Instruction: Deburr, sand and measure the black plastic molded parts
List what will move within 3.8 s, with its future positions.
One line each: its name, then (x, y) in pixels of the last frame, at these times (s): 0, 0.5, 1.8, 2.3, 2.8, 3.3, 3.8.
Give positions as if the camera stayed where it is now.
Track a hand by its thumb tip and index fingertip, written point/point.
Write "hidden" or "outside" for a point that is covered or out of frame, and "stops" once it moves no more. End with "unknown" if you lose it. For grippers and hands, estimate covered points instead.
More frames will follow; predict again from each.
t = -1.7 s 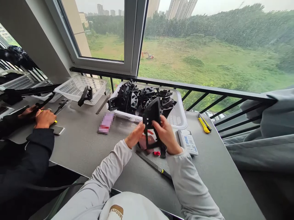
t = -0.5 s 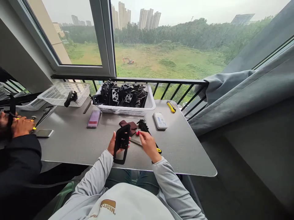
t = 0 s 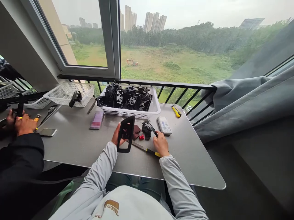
black plastic molded frame part: (126, 134) (132, 121) hidden (129, 117) stops
black caliper: (154, 131) (144, 122) (139, 122) stops
left hand: (120, 123)/(129, 125) (127, 109)/(135, 111) unknown
right hand: (156, 137)/(154, 132) (146, 123)/(144, 127) (142, 123)/(137, 118) (141, 123)/(137, 120) (141, 121)/(140, 118) (141, 122)/(138, 119) (141, 123)/(137, 118)

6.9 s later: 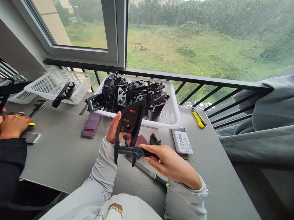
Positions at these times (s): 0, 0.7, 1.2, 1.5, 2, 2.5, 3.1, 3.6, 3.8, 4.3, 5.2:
black plastic molded frame part: (130, 126) (130, 127) (127, 128) (127, 129) (127, 129) (127, 129) (127, 128) (116, 118) stops
black caliper: (139, 152) (158, 129) (156, 130) (156, 129) (155, 129) (155, 129) (157, 129) (151, 133) (151, 133) (150, 132) (148, 133)
left hand: (119, 109)/(131, 111) (122, 109)/(133, 110) (121, 109)/(132, 110) (122, 109)/(134, 110) (123, 109)/(134, 110) (124, 110)/(135, 112) (122, 109)/(133, 109) (97, 109)/(106, 100) (96, 110)/(106, 101) stops
right hand: (145, 157)/(137, 148) (154, 134)/(153, 125) (153, 132)/(151, 123) (154, 132)/(151, 123) (153, 132)/(151, 123) (153, 134)/(151, 124) (154, 131)/(153, 122) (150, 138)/(147, 126) (151, 136)/(148, 125) (149, 136)/(148, 123) (147, 137)/(144, 124)

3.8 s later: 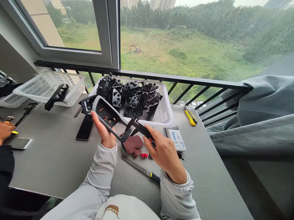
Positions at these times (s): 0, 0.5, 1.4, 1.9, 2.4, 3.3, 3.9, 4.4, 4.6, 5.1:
black plastic molded frame part: (110, 119) (109, 119) (109, 119) (110, 118) (115, 122) (128, 170) (120, 158) (120, 158) (118, 154) (112, 150)
black caliper: (146, 133) (145, 132) (143, 133) (143, 132) (148, 132) (155, 167) (147, 164) (146, 163) (151, 162) (146, 165)
left hand: (91, 112)/(100, 102) (91, 111)/(99, 102) (90, 110)/(98, 102) (92, 113)/(97, 104) (113, 126)/(106, 114) (121, 160)/(135, 161) (119, 147)/(129, 151) (118, 148)/(129, 151) (115, 147)/(122, 147) (112, 153)/(113, 143)
right hand: (145, 136)/(143, 125) (143, 135)/(142, 123) (142, 136)/(139, 125) (143, 136)/(140, 125) (145, 135)/(143, 126) (148, 168)/(147, 152) (143, 166)/(142, 155) (142, 165)/(141, 153) (146, 162)/(146, 151) (143, 167)/(143, 154)

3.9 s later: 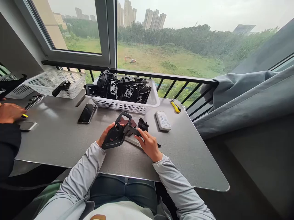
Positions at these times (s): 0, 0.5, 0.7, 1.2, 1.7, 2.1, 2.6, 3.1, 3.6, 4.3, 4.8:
black plastic molded frame part: (117, 131) (117, 131) (116, 129) (111, 124) (112, 124) (110, 123) (116, 125) (133, 133) (121, 146) (113, 149) (114, 152)
black caliper: (139, 134) (139, 134) (142, 133) (138, 134) (138, 135) (150, 131) (155, 134) stops
metal file with black and yellow handle: (138, 145) (138, 145) (138, 145) (138, 145) (138, 145) (138, 145) (138, 145) (138, 145) (138, 145) (142, 140) (145, 145)
left hand: (116, 122)/(125, 126) (116, 123)/(125, 126) (113, 122)/(119, 123) (111, 124)/(112, 119) (112, 124)/(113, 123) (108, 121)/(110, 121) (112, 121)/(117, 122) (119, 118)/(120, 128) (123, 127)/(123, 126) (122, 124)/(121, 129) (126, 127)/(123, 132)
right hand: (136, 136)/(135, 129) (136, 137)/(135, 129) (139, 134)/(139, 126) (136, 137)/(136, 127) (136, 139)/(135, 129) (145, 130)/(147, 124) (140, 132)/(142, 121) (142, 130)/(139, 127) (128, 131)/(127, 133) (134, 138)/(130, 132) (128, 139)/(125, 134)

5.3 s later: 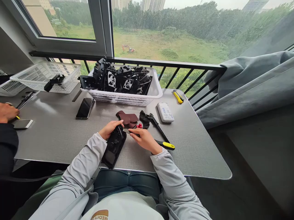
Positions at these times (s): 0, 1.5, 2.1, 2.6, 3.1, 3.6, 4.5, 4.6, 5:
black plastic molded frame part: (114, 147) (114, 149) (114, 150) (115, 150) (122, 151) (120, 151) (125, 149) stops
left hand: (126, 121)/(123, 127) (124, 124)/(125, 129) (126, 121)/(127, 132) (126, 126)/(127, 131) (127, 127)/(128, 129) (129, 128)/(128, 128) (127, 130)/(127, 126) stops
right hand: (130, 133)/(127, 129) (131, 131)/(128, 128) (130, 132)/(128, 128) (133, 129)/(131, 126) (136, 126)/(134, 123) (138, 125)/(136, 121) (132, 130)/(130, 126) stops

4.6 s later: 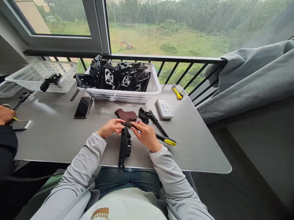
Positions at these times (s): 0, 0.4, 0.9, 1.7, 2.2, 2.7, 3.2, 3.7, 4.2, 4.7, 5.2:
black plastic molded frame part: (124, 147) (124, 147) (133, 142) (133, 119) (133, 113) (133, 115) (133, 115) (127, 114) (124, 115) (121, 116) (118, 117)
metal file with black and yellow handle: (149, 134) (150, 135) (153, 134) (160, 130) (146, 133) (146, 133) (148, 134) (150, 134) (149, 135) (148, 135) (147, 134)
left hand: (126, 128)/(125, 123) (125, 126)/(125, 123) (126, 122)/(121, 122) (121, 117)/(114, 117) (123, 118)/(116, 118) (124, 119)/(119, 119) (124, 119)/(117, 119) (116, 114)/(111, 114) (110, 110)/(109, 114) (118, 115)/(115, 115) (124, 120)/(125, 118)
right hand: (131, 127)/(129, 123) (132, 126)/(131, 122) (137, 121)/(135, 118) (151, 117)/(150, 113) (132, 126)/(130, 123) (131, 126)/(129, 122) (132, 125)/(131, 122) (134, 125)/(137, 115) (133, 126)/(136, 114) (131, 129)/(131, 119) (130, 130)/(128, 119)

